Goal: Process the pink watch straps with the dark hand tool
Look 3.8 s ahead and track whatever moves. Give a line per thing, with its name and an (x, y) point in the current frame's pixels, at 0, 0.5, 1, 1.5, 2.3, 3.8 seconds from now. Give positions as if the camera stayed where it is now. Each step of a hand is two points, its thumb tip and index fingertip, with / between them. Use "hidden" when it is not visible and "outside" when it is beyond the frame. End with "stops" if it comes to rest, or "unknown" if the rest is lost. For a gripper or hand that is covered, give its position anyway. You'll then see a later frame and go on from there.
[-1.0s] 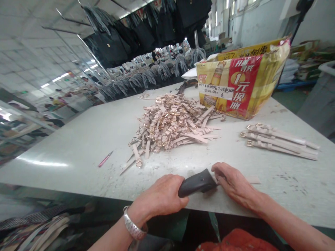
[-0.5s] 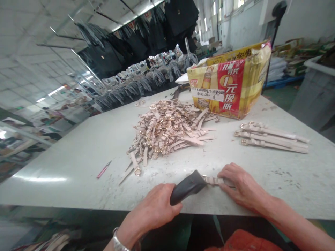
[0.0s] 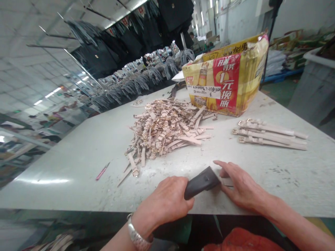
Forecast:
dark handheld trimmer tool: (199, 183) (192, 181) (186, 190) (187, 185) (191, 180) (172, 207)
pink strap with gold buckle: (230, 183) (228, 181) (227, 189) (226, 185) (224, 183) hidden
left hand: (192, 200)/(188, 194) (185, 198)/(183, 195) (177, 208)/(174, 201) (179, 202)/(177, 198) (184, 196)/(180, 193) (170, 230)/(166, 216)
right hand: (224, 184)/(215, 164) (219, 180)/(217, 179) (221, 186)/(217, 191) (222, 186)/(216, 178) (222, 185)/(219, 181) (194, 143)/(195, 142)

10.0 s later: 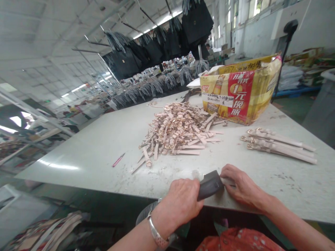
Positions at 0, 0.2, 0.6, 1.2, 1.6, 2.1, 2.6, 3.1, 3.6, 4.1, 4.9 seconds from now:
dark handheld trimmer tool: (208, 186) (208, 185) (208, 185) (191, 178) (199, 175) (201, 176) (208, 180) (209, 178) (211, 176) (200, 171) (197, 185)
left hand: (202, 199)/(197, 192) (200, 196)/(196, 192) (202, 198)/(198, 193) (190, 192)/(184, 189) (196, 186)/(191, 183) (196, 188)/(193, 184) (200, 190)/(195, 185) (202, 187)/(198, 182) (206, 185)/(200, 178) (196, 183)/(191, 179) (191, 197)/(189, 195)

